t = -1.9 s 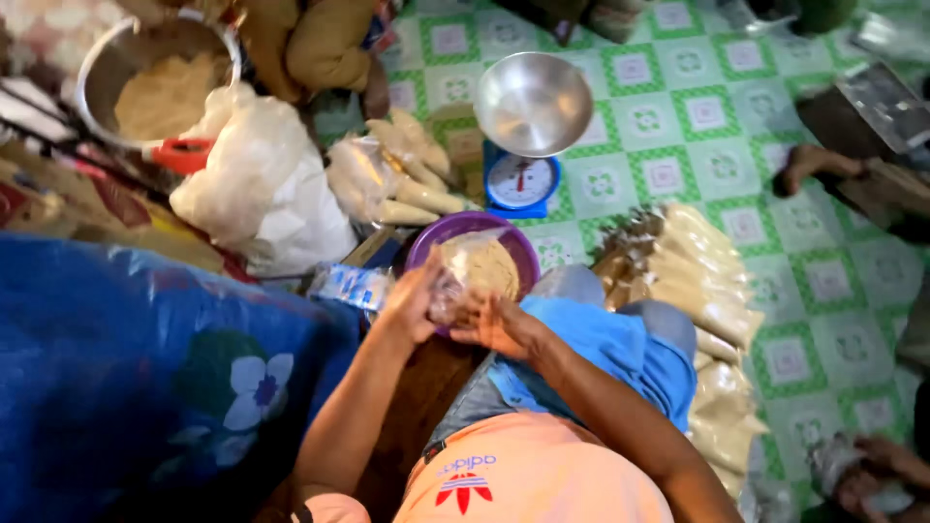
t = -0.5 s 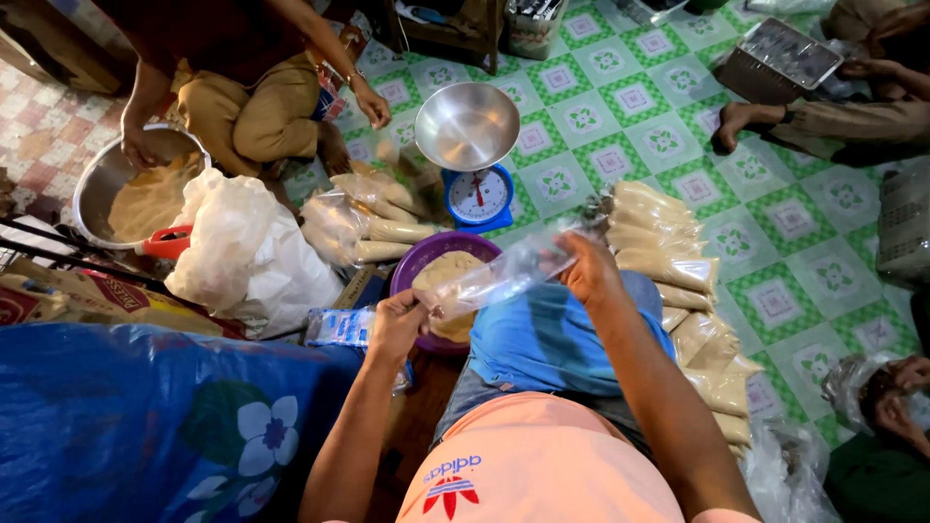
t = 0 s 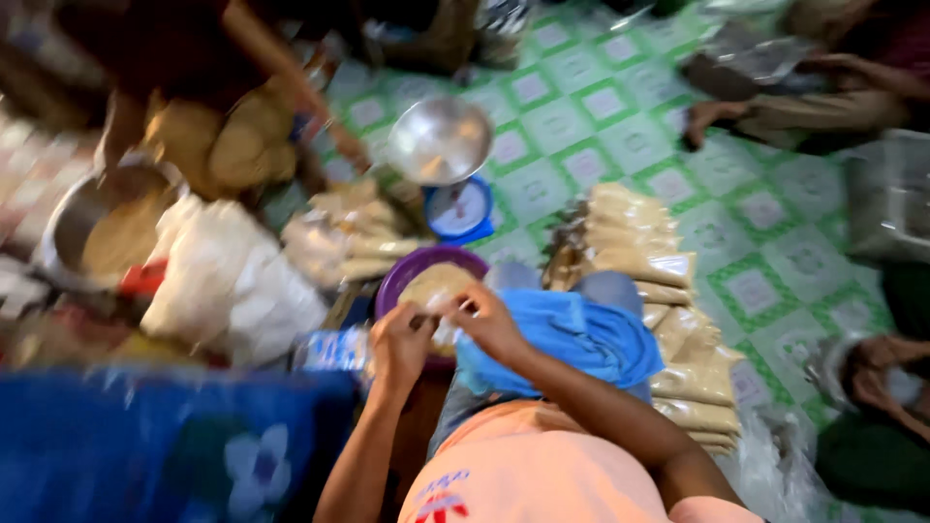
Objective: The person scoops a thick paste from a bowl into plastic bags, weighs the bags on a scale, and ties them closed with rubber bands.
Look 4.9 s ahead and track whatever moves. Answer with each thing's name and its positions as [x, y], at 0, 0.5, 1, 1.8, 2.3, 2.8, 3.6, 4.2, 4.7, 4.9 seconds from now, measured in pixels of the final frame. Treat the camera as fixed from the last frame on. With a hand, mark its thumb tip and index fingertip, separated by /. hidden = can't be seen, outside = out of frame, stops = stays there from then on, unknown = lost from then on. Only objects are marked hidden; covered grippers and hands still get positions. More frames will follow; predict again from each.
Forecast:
clear plastic bag: [440, 307] [460, 296] [488, 253] [448, 207] [450, 271] [460, 249] [459, 247] [452, 269] [458, 263] [458, 262]
metal spoon: hidden hidden hidden hidden hidden [417, 319] [418, 299] [405, 313] [401, 293] [412, 294]
left hand: [439, 320]/[421, 328] [452, 318]/[453, 322] [469, 297]/[475, 298] [452, 244]/[449, 241] [418, 268]/[416, 268] [406, 334]/[405, 340] [420, 315]/[424, 319] [391, 325]/[397, 320] [383, 304]/[390, 301] [394, 302]/[399, 301]
right hand: [446, 310]/[450, 305] [457, 301]/[471, 297] [516, 293]/[501, 285] [476, 238]/[472, 225] [455, 275]/[454, 252] [463, 259]/[463, 235] [463, 258]/[460, 234] [461, 278]/[446, 260] [460, 282]/[440, 267] [460, 285]/[438, 271]

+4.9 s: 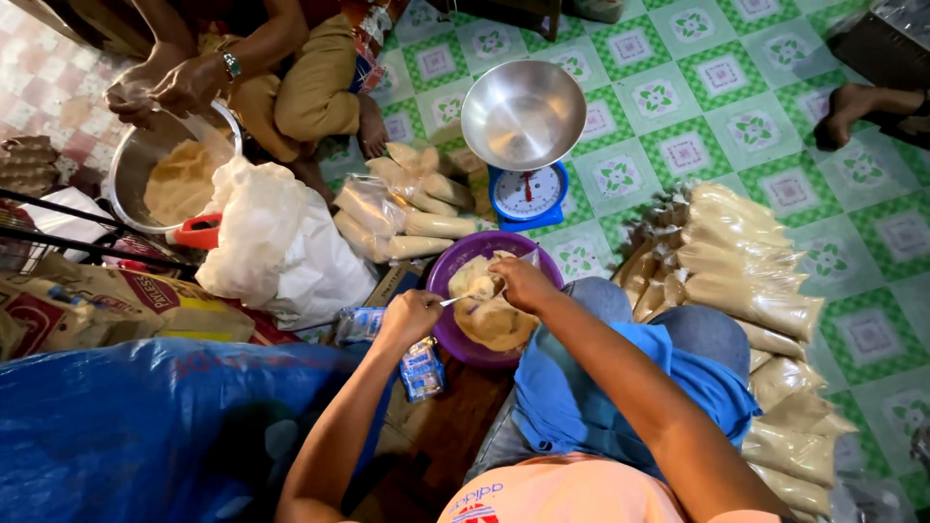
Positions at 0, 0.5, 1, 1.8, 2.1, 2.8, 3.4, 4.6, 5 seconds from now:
clear plastic bag: [511, 264] [505, 271] [500, 277] [516, 260] [512, 266] [506, 283] [506, 279] [508, 275] [506, 257]
metal spoon: [458, 299] [468, 290] [480, 280] [471, 313] [463, 303] [430, 295] [457, 288] [439, 302] [450, 317]
left hand: [438, 307]/[442, 304] [481, 287]/[477, 290] [463, 299]/[457, 304] [484, 319]/[473, 305] [453, 299]/[447, 297] [392, 297]/[403, 292] [422, 279]/[433, 281] [404, 294]/[413, 297] [449, 317]/[447, 323]
right hand: [509, 290]/[488, 270] [506, 290]/[487, 266] [507, 291]/[492, 261] [525, 266]/[517, 242] [523, 274]/[509, 246] [515, 297]/[500, 271] [509, 301]/[493, 275] [509, 283]/[505, 255] [512, 272]/[513, 245]

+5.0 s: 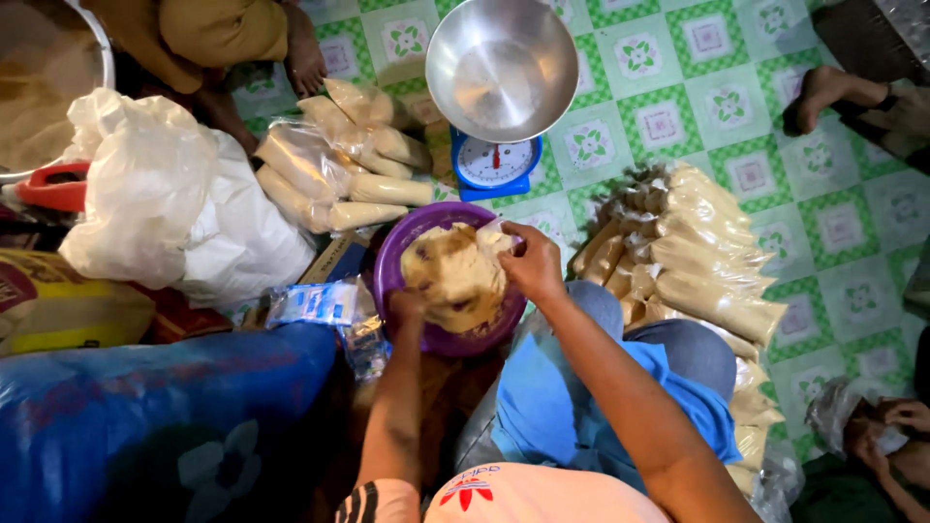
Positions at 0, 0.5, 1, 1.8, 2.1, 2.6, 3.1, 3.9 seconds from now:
clear plastic bag: [496, 241] [498, 249] [495, 259] [490, 261] [489, 266] [494, 271] [496, 251] [499, 253]
metal spoon: [418, 292] [424, 264] [413, 273] [463, 278] [488, 280] [454, 294] [410, 257] [422, 269]
left hand: [418, 293]/[415, 298] [393, 265]/[401, 261] [359, 265]/[372, 264] [483, 279]/[482, 271] [480, 283]/[479, 278] [407, 301]/[420, 300] [380, 267]/[386, 259] [393, 266]/[399, 260]
right hand: [502, 260]/[504, 227] [505, 274]/[494, 242] [500, 277]/[486, 248] [492, 286]/[478, 261] [498, 278]/[480, 254] [490, 281]/[479, 253] [504, 265]/[502, 234] [506, 267]/[499, 241]

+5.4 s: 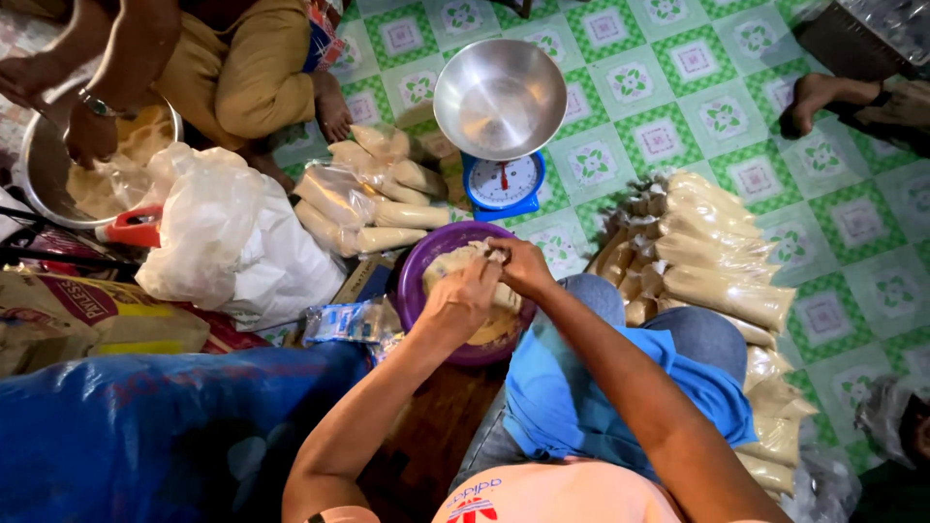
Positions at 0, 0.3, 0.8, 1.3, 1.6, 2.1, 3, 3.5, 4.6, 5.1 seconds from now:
metal spoon: hidden [434, 254] [445, 283] [452, 301] [429, 299] [422, 278] [433, 271] [441, 267] [469, 269] hidden
left hand: [487, 283]/[494, 265] [420, 258]/[399, 250] [444, 323]/[443, 332] [416, 300]/[424, 290] [399, 300]/[404, 294] [378, 273]/[391, 267] [490, 266]/[493, 258] [428, 269]/[418, 259] [475, 267]/[476, 277] [491, 270]/[489, 272]
right hand: [493, 269]/[488, 242] [496, 270]/[493, 238] [503, 259]/[509, 229] [501, 271]/[502, 242] [506, 279]/[500, 250] [509, 281]/[497, 256] [500, 284]/[488, 261] [505, 279]/[487, 250] [494, 261]/[496, 251] [516, 254]/[513, 239]

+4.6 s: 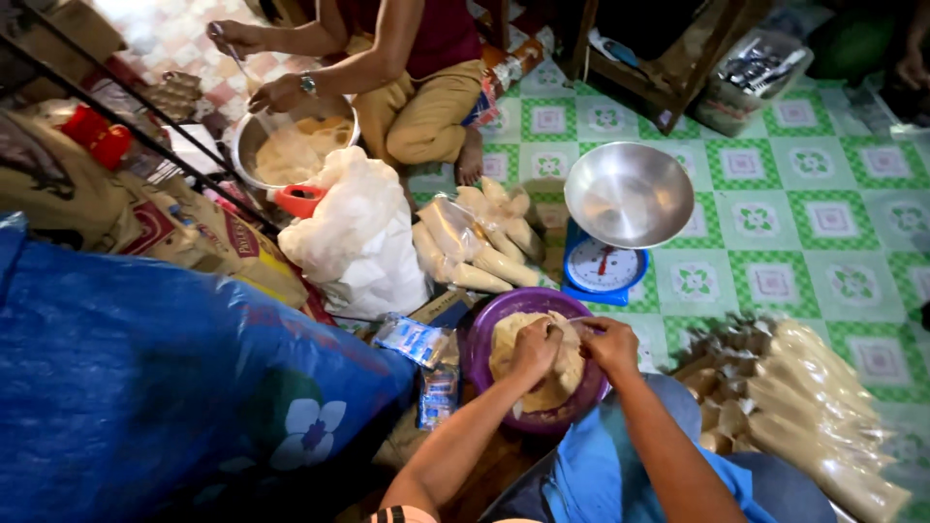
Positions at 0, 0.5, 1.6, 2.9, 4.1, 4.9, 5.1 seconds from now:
clear plastic bag: [571, 346] [587, 333] stops
metal spoon: [552, 330] hidden hidden [496, 317] hidden [514, 360] [513, 355]
left hand: [559, 329]/[556, 339] [574, 337]/[569, 339] [518, 329]/[523, 321] [468, 310]/[476, 310] [571, 350]/[572, 345] [504, 345]/[506, 345] [507, 342]/[503, 338]
right hand: [575, 331]/[579, 323] [599, 332]/[600, 318] [599, 335]/[604, 318] [586, 341]/[582, 320] [578, 348]/[576, 319] [592, 337]/[596, 314] [591, 343]/[593, 320]

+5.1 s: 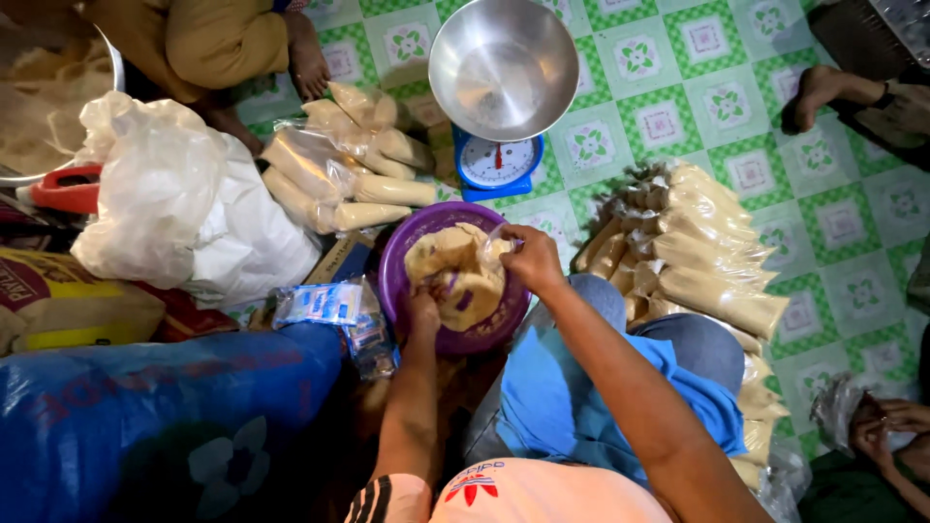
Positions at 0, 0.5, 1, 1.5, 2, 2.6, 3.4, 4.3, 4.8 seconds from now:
metal spoon: [433, 283] [395, 265] [450, 262] [424, 263] [409, 279] [415, 265] [461, 258] hidden hidden
left hand: [423, 273]/[418, 269] [361, 268]/[374, 268] [427, 268]/[434, 262] [414, 278]/[408, 276] [388, 281]/[398, 281] [390, 266]/[397, 261] [438, 260]/[444, 255] [412, 310]/[408, 316] [428, 283]/[437, 273]
right hand: [503, 258]/[500, 231] [501, 267]/[486, 240] [497, 269]/[483, 241] [497, 267]/[488, 240] [506, 255]/[502, 230] [503, 265]/[492, 243] [500, 262]/[490, 240] [502, 259]/[496, 232] [503, 254]/[500, 227]

